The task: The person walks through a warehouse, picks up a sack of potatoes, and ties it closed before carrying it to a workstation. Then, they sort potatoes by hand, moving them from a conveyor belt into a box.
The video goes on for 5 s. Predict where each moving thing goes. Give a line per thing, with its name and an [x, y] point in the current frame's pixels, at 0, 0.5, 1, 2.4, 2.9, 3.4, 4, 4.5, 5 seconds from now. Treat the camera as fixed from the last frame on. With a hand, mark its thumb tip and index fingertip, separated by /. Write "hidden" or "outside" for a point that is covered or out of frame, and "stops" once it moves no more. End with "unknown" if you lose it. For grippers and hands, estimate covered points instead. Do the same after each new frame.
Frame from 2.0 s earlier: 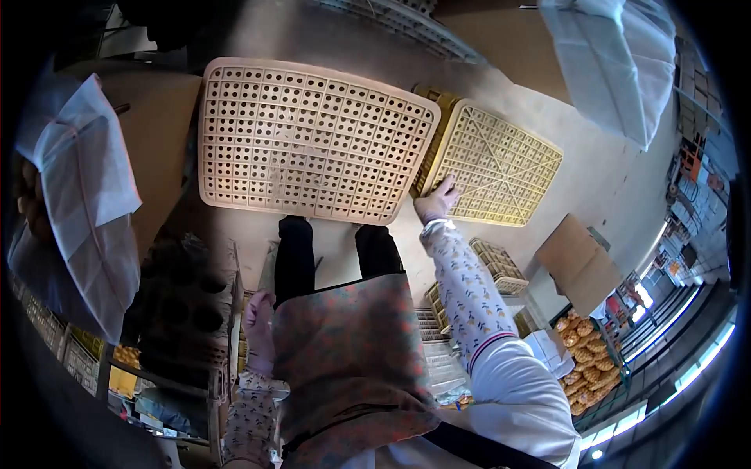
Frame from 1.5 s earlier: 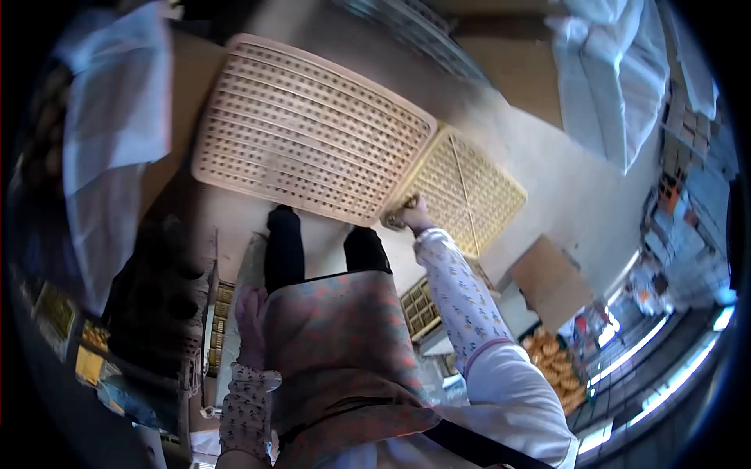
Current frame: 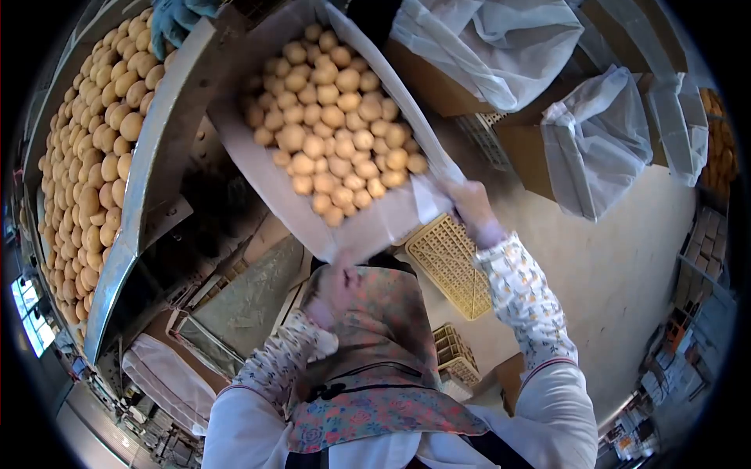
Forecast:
cloth-lined cardboard box of potatoes: [332, 129] [413, 216] [416, 220] [420, 211] [425, 218] [423, 222] [420, 224] [421, 217] [424, 218]
left hand: [347, 254]/[347, 271] [423, 329]/[421, 331] [302, 213]/[286, 232] [424, 142]/[412, 122] stops
right hand: [440, 183]/[442, 197] [511, 259]/[507, 264] [430, 321]/[422, 323] [415, 226]/[427, 214] [374, 221]/[392, 200] [461, 240]/[474, 231] [454, 202]/[471, 219] [433, 250]/[437, 259] [367, 244]/[379, 231]

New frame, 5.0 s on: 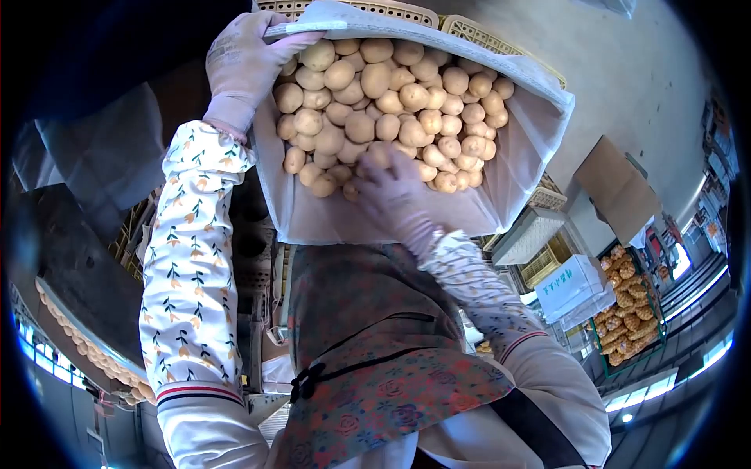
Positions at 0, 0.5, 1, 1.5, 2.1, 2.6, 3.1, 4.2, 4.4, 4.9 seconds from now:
small yellow potato: hidden hidden hidden hidden [428, 134] [402, 195] [429, 181] hidden hidden [460, 179]
oval tan potato: hidden hidden hidden hidden hidden hidden hidden hidden [438, 144] [450, 154]
right hand: [358, 189]/[359, 167] [325, 131]/[317, 108] [343, 161]/[335, 138] [376, 186]/[379, 157] [418, 138]/[428, 118] [393, 215]/[388, 176] [415, 203]/[412, 158] [453, 181]/[463, 162] [432, 161]/[447, 133] [453, 158]/[442, 151]

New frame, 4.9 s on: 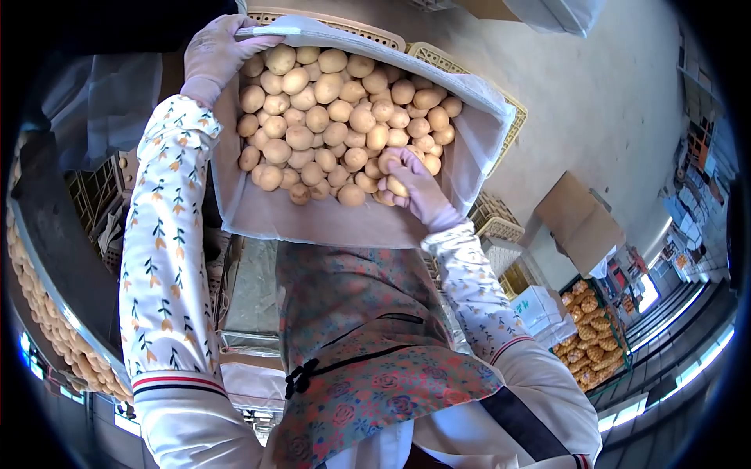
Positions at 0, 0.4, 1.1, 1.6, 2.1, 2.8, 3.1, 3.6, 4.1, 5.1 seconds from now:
cloth-lined cardboard box of potatoes: [354, 129] [321, 135] [321, 135] [321, 135] [321, 135] [321, 135] [321, 135] [321, 135] [339, 146] [355, 90]
small yellow potato: [398, 185] [395, 267] [195, 461] [161, 463] [129, 452] [101, 439] hidden hidden hidden hidden
oval tan potato: [390, 162] [376, 244] [165, 435] [140, 443] [132, 438] [86, 429] hidden hidden hidden hidden
left hand: [275, 39]/[249, 27] [249, 94]/[218, 68] [182, 445]/[148, 407] [158, 453]/[122, 423] [148, 437]/[114, 438] [132, 420]/[101, 410] [141, 406]/[116, 393] [140, 419]/[115, 412] [176, 408]/[156, 411] [219, 169]/[234, 191]
right hand: [391, 164]/[384, 159] [390, 251]/[365, 219] outside/[151, 420] outside/[132, 437] [136, 447]/[121, 419] [90, 438]/[71, 415] unknown

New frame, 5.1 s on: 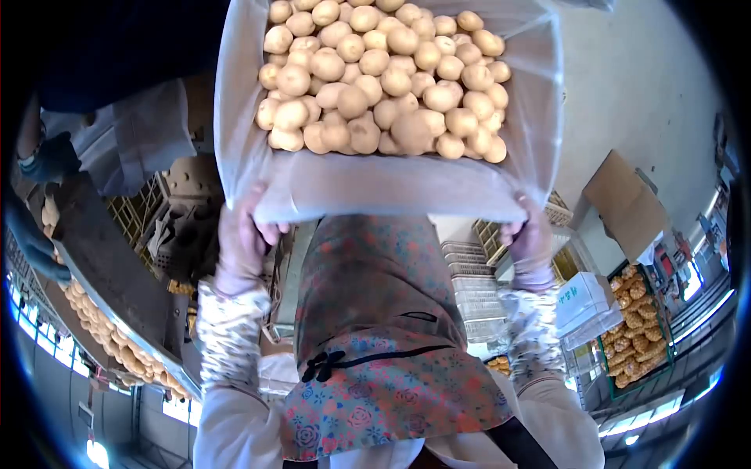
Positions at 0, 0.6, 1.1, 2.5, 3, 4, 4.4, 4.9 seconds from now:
cloth-lined cardboard box of potatoes: [385, 94] [384, 132] [378, 134] [381, 136] [380, 133] [376, 127] stops
left hand: [259, 188]/[276, 207] [286, 218]/[299, 221] [257, 182]/[237, 158] [258, 91]/[247, 86] stops
right hand: [513, 201]/[500, 205] [475, 217]/[466, 220] [384, 209]/[390, 205] [384, 196]/[366, 188] [391, 207]/[381, 187] [326, 115]/[328, 80] [314, 158]/[311, 131] [381, 143]/[377, 121]

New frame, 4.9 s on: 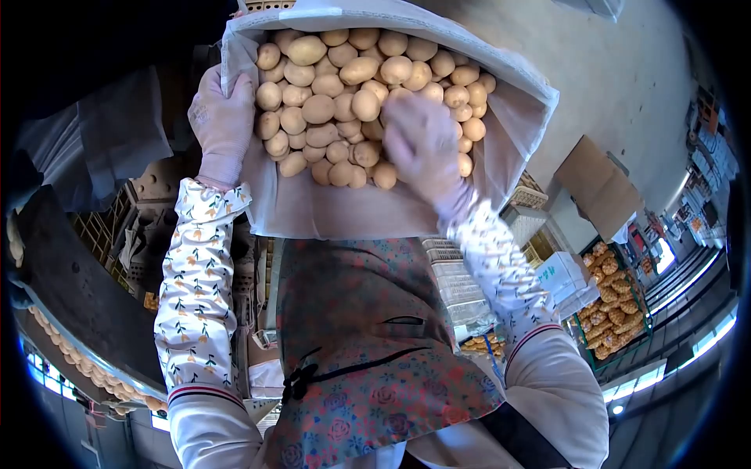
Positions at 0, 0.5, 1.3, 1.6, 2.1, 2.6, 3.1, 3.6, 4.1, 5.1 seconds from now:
cloth-lined cardboard box of potatoes: [378, 115] [379, 113] [381, 119] [381, 120] [380, 122] [380, 124] [382, 122] [380, 121] [382, 118] [394, 118]
round tan potato: hidden hidden hidden hidden hidden hidden hidden hidden [412, 145] [464, 194]
right hand: [389, 134]/[388, 110] [343, 194]/[337, 167] [435, 181]/[444, 176] [420, 108]/[435, 79] [352, 149]/[369, 112] [441, 198]/[443, 185] [445, 160]/[462, 143] [411, 114]/[414, 93] [409, 162]/[424, 130] [449, 227]/[466, 163]

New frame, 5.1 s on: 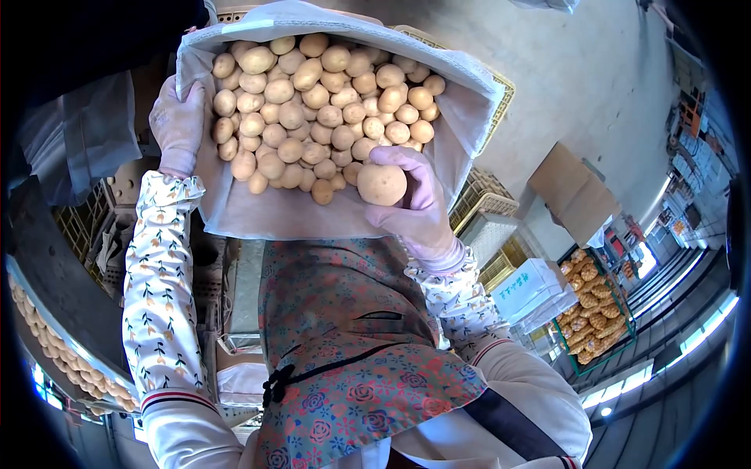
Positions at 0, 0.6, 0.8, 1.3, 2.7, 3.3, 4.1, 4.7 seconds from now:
cloth-lined cardboard box of potatoes: [334, 120] [336, 119] [334, 118] [336, 124] [377, 130] [338, 130] [353, 142] [356, 132]
round tan potato: [381, 183] [401, 213] [399, 207] [419, 215] hidden hidden hidden hidden
left hand: [200, 80]/[186, 80] [200, 80]/[189, 78] [200, 79]/[190, 77] [201, 80]/[186, 82] [246, 192]/[227, 183] [269, 218]/[268, 209] [276, 232]/[282, 230] [283, 245]/[289, 246]
right hand: [368, 216]/[382, 152] [418, 214]/[379, 185] [425, 178]/[369, 186] [403, 244]/[394, 210] [464, 208]/[480, 186] [355, 70]/[335, 39] [255, 55]/[255, 51] [376, 143]/[385, 124]

